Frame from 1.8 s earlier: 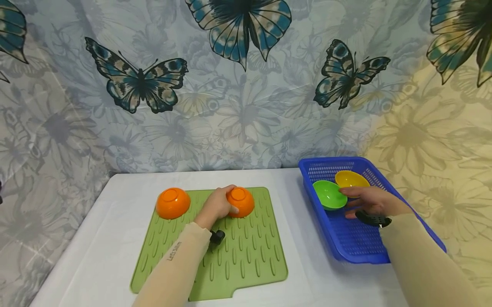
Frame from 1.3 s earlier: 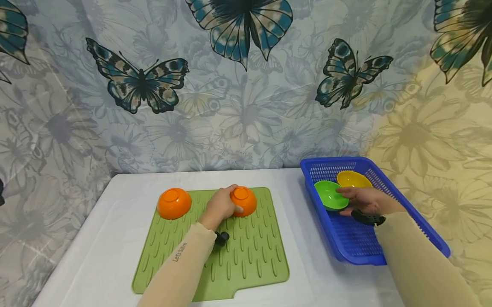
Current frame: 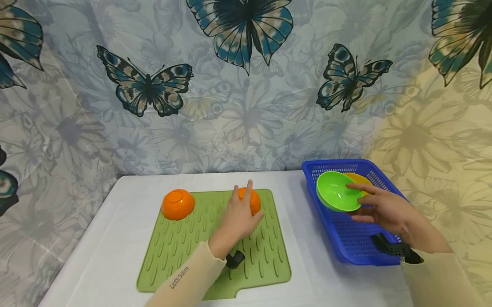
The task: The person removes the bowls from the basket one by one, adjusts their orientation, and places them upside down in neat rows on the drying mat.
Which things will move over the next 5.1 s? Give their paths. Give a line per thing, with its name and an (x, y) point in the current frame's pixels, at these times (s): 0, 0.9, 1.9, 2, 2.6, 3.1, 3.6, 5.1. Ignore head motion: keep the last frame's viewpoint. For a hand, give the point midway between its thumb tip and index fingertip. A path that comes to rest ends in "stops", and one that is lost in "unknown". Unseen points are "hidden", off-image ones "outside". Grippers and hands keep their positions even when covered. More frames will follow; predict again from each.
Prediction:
green plastic bowl: (338, 192) (269, 227) (252, 228) (253, 228) (259, 249) (258, 259) (258, 249) (170, 250)
left hand: (263, 196) (257, 215) (250, 230) (252, 236) (256, 264) (252, 274) (264, 254) (170, 250)
right hand: (357, 194) (290, 223) (293, 207) (293, 207) (282, 221) (272, 239) (273, 231) (184, 245)

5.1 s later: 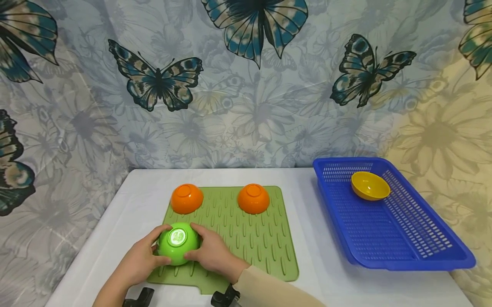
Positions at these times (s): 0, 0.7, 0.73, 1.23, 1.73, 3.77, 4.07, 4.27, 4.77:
yellow plastic bowl: (371, 186) (371, 186) (371, 186) (371, 186) (371, 186) hidden (368, 186) (363, 183) (339, 181)
right hand: (192, 240) (190, 242) (190, 242) (193, 243) (213, 219) unknown

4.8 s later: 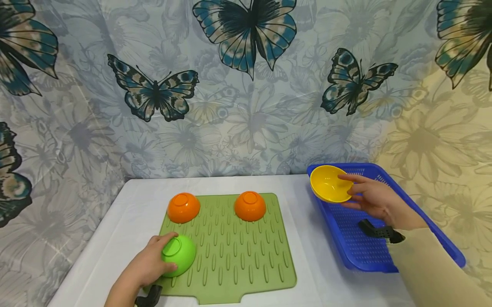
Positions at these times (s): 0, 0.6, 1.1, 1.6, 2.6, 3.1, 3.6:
yellow plastic bowl: (331, 184) (297, 202) (268, 229) (260, 225) (262, 252) (260, 253) hidden
left hand: (184, 251) (226, 220) (256, 219) (255, 227) (271, 252) (264, 252) unknown
right hand: (350, 185) (315, 200) (287, 225) (298, 206) (274, 235) (267, 248) unknown

